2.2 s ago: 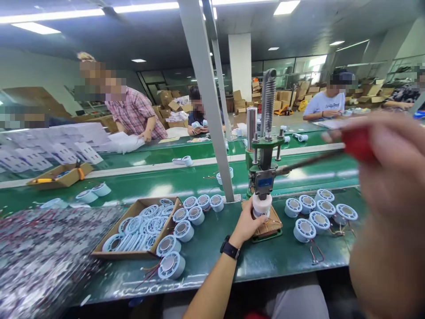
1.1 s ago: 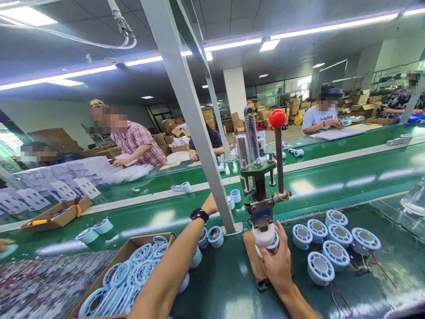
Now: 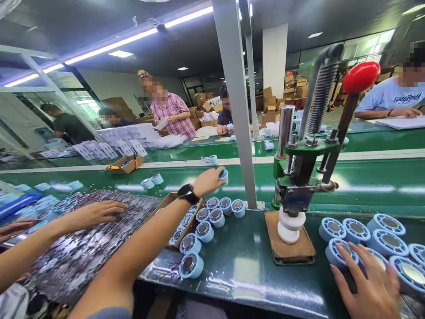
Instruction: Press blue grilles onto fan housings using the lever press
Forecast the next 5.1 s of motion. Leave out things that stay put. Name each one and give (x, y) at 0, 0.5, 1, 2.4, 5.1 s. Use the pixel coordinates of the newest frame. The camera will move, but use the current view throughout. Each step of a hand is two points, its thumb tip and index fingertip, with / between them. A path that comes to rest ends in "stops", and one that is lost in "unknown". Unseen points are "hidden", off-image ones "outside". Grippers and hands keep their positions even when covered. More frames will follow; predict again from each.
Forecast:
blue fan housing with wires: (223, 176) (240, 249) (245, 257) (246, 254) (234, 222)
blue fan housing with wires: (252, 186) (252, 186) (252, 186) (252, 186) (217, 248)
left hand: (229, 182)/(229, 174) (236, 257)/(240, 230) (230, 256)/(242, 238) (240, 263)/(243, 269) unknown
right hand: (331, 267)/(329, 247) (242, 265)/(238, 231) (247, 269)/(243, 242) (245, 267)/(240, 241) (222, 255)/(215, 250)

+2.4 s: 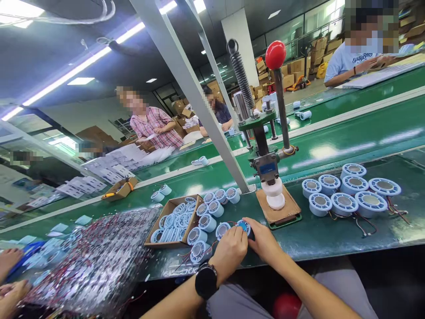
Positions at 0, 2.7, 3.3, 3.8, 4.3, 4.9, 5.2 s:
blue fan housing with wires: (244, 228) (229, 206) stops
blue fan housing with wires: (223, 231) (220, 229) (216, 219) stops
stack of blue grilles: hidden hidden hidden hidden (156, 219) (213, 279) (255, 317)
right hand: (247, 239)/(238, 220) (224, 235)/(218, 233) (226, 231)/(221, 230) (224, 234)/(221, 233) (224, 234)/(220, 235) (223, 301)/(215, 255) outside/(240, 298)

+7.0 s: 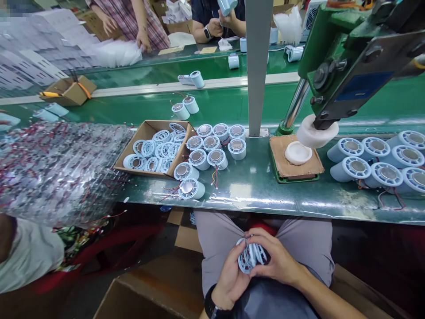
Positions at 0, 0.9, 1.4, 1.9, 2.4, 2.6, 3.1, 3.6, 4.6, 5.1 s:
left hand: (246, 238)/(248, 239) (246, 240)/(248, 238) (246, 237)/(255, 244) (250, 243)/(255, 246) (243, 237)/(251, 238) (241, 234)/(249, 233) (248, 239)/(251, 240) (252, 244)/(255, 243) (245, 241)/(251, 240) (242, 239)/(250, 238)
right hand: (249, 281)/(243, 244) (263, 246)/(253, 242) (267, 267)/(260, 270) (261, 255)/(251, 243) (261, 250)/(253, 245) (260, 259)/(248, 253) (263, 254)/(252, 241) (259, 260)/(247, 253) (256, 272)/(241, 245) (247, 275)/(248, 248)

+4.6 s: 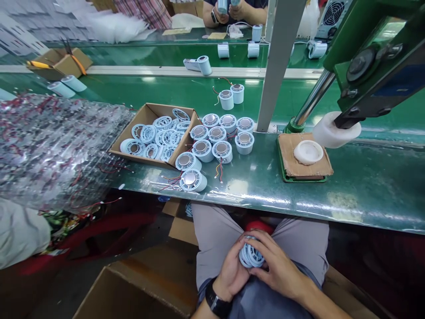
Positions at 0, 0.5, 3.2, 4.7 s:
stack of blue grilles: (251, 254) (253, 251) (246, 248) (245, 243)
left hand: (246, 237)/(251, 237) (243, 236)/(251, 235) (241, 222)/(247, 218) (245, 231)/(245, 221)
right hand: (255, 269)/(242, 242) (247, 272)/(248, 245) (245, 248)/(236, 238) (251, 236)/(240, 228)

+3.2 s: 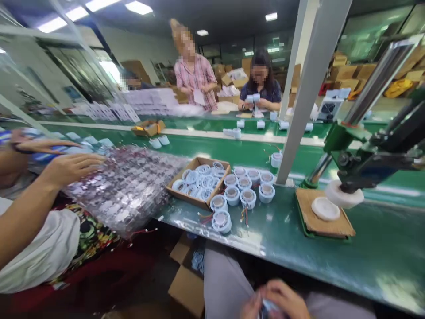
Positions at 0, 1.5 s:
stack of blue grilles: (267, 309) (266, 300)
left hand: (260, 273)/(266, 271) (266, 283)/(265, 273)
right hand: (267, 304)/(256, 291) (272, 291)/(261, 277)

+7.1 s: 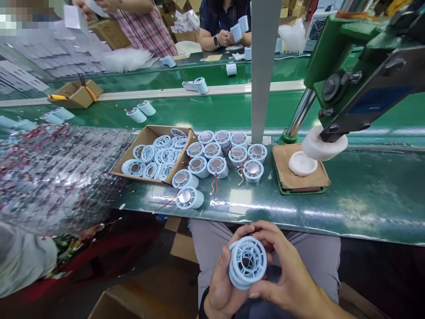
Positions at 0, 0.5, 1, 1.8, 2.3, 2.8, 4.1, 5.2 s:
stack of blue grilles: (248, 261) (250, 260) (250, 260) (251, 256) (252, 252) (259, 245) (261, 243) (261, 247)
left hand: (228, 244)/(250, 231) (230, 240)/(253, 228) (235, 247)/(256, 229) (236, 237)/(256, 225) (237, 233)/(251, 222) (249, 231)/(256, 221) (248, 218)/(258, 216) (242, 223)/(258, 216)
right hand: (244, 295)/(249, 239) (251, 282)/(247, 237) (248, 302)/(256, 235) (252, 279)/(257, 233) (248, 268)/(253, 229) (260, 242)/(255, 228) (270, 250)/(253, 220) (269, 267)/(254, 217)

